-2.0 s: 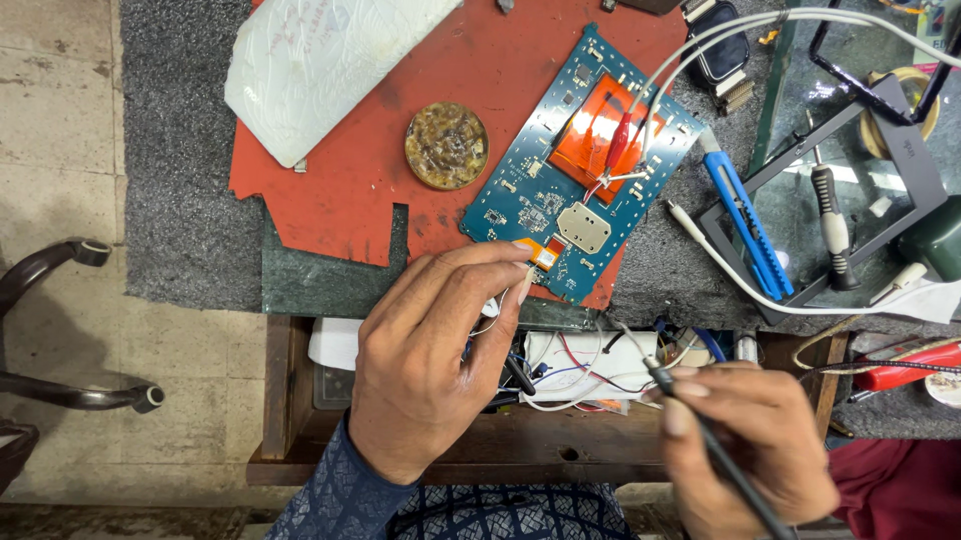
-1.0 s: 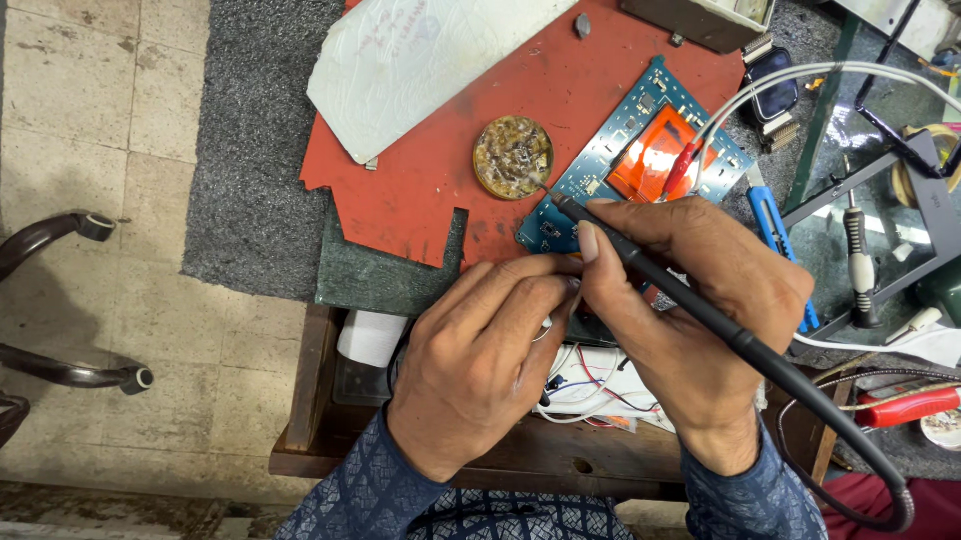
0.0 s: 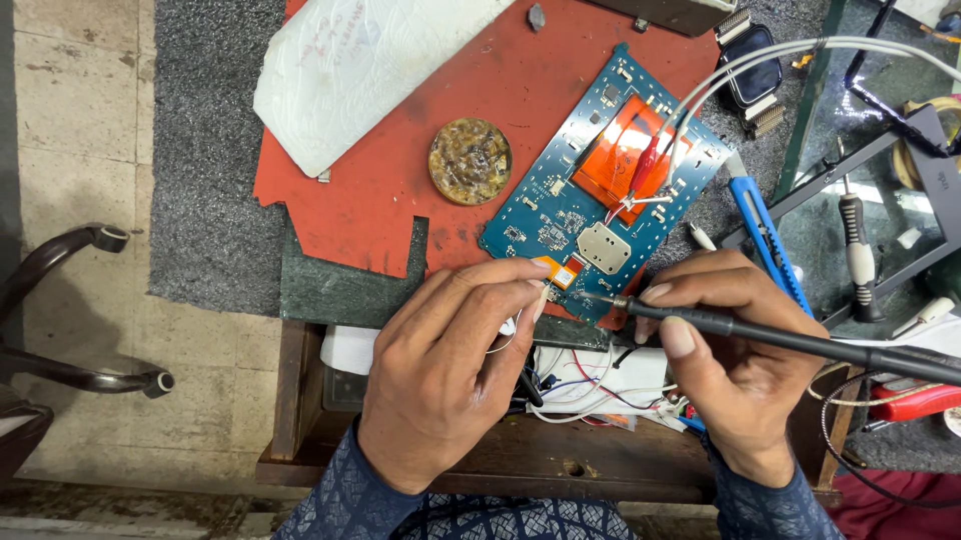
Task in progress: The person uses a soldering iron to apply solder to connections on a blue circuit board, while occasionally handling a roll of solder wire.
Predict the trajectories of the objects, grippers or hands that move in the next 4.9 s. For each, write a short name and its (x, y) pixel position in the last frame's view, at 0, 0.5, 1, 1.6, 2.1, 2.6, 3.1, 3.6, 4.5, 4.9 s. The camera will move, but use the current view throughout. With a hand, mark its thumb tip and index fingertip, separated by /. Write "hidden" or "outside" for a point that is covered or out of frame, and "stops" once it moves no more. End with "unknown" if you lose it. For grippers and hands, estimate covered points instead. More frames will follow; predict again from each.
black soldering iron: (781, 339) (775, 309) (762, 292) (760, 293) (760, 293) (760, 294) (758, 291) (758, 285) (759, 291) (758, 294)
right hand: (674, 317)/(672, 302) (665, 290)/(660, 286) (657, 273)/(650, 298) (659, 270)/(651, 299) (654, 274)/(647, 295) (656, 275)/(650, 297) (653, 274)/(649, 287) (653, 272)/(649, 283) (651, 274)/(649, 288) (654, 274)/(648, 298)

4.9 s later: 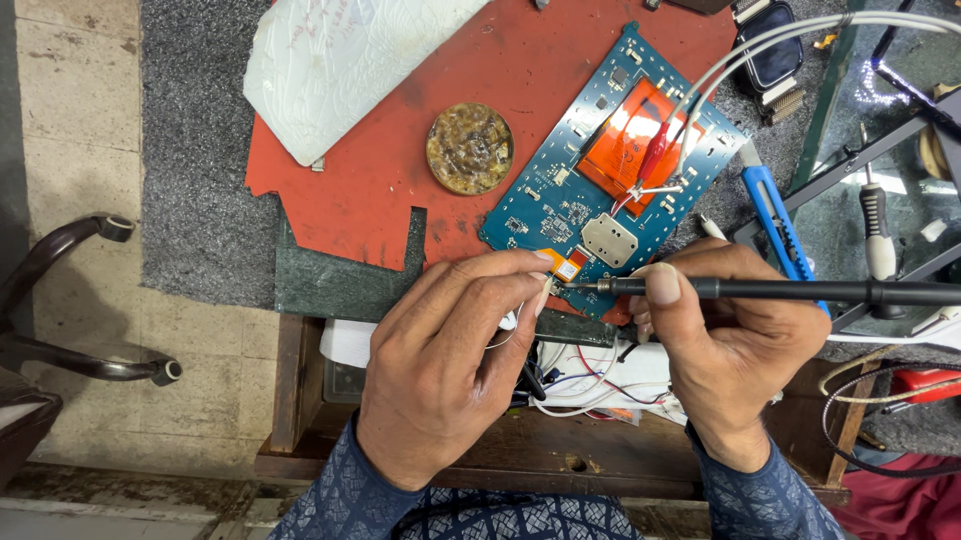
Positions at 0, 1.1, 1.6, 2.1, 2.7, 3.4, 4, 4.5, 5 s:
black soldering iron: (773, 289) (764, 301) (768, 304) (768, 304) (767, 301) (768, 305) stops
right hand: (663, 267)/(656, 292) (664, 287)/(666, 278) (653, 289)/(657, 281) (665, 291)/(665, 279) (652, 289)/(658, 279) stops

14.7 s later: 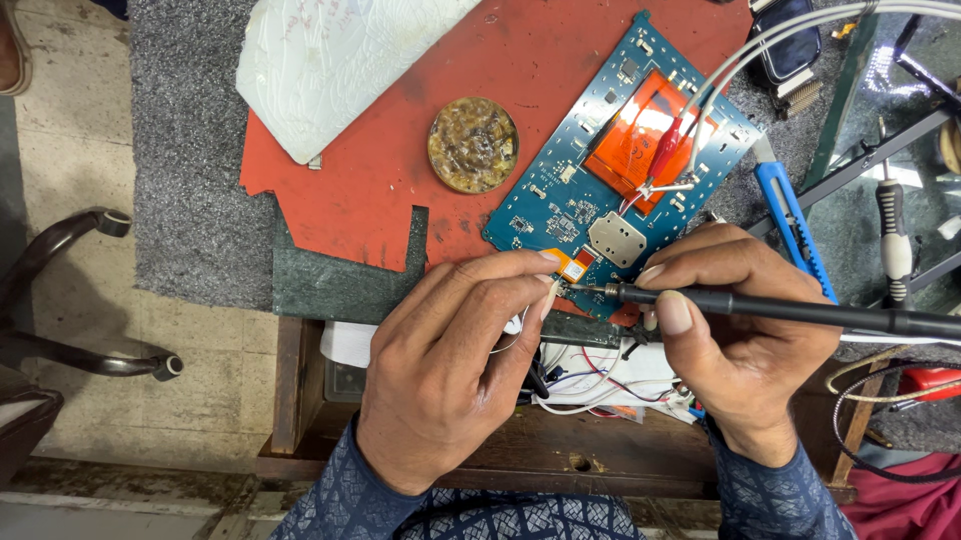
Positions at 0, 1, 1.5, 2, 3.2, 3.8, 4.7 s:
black soldering iron: (781, 309) (785, 310) (792, 319) (838, 399) (843, 405) (691, 460) (812, 434)
right hand: (665, 292)/(670, 276) (668, 290)/(673, 273) (679, 296)/(681, 277) (738, 345)/(745, 347) (750, 333)/(747, 337) (642, 376)/(672, 369) (714, 371)/(745, 336)

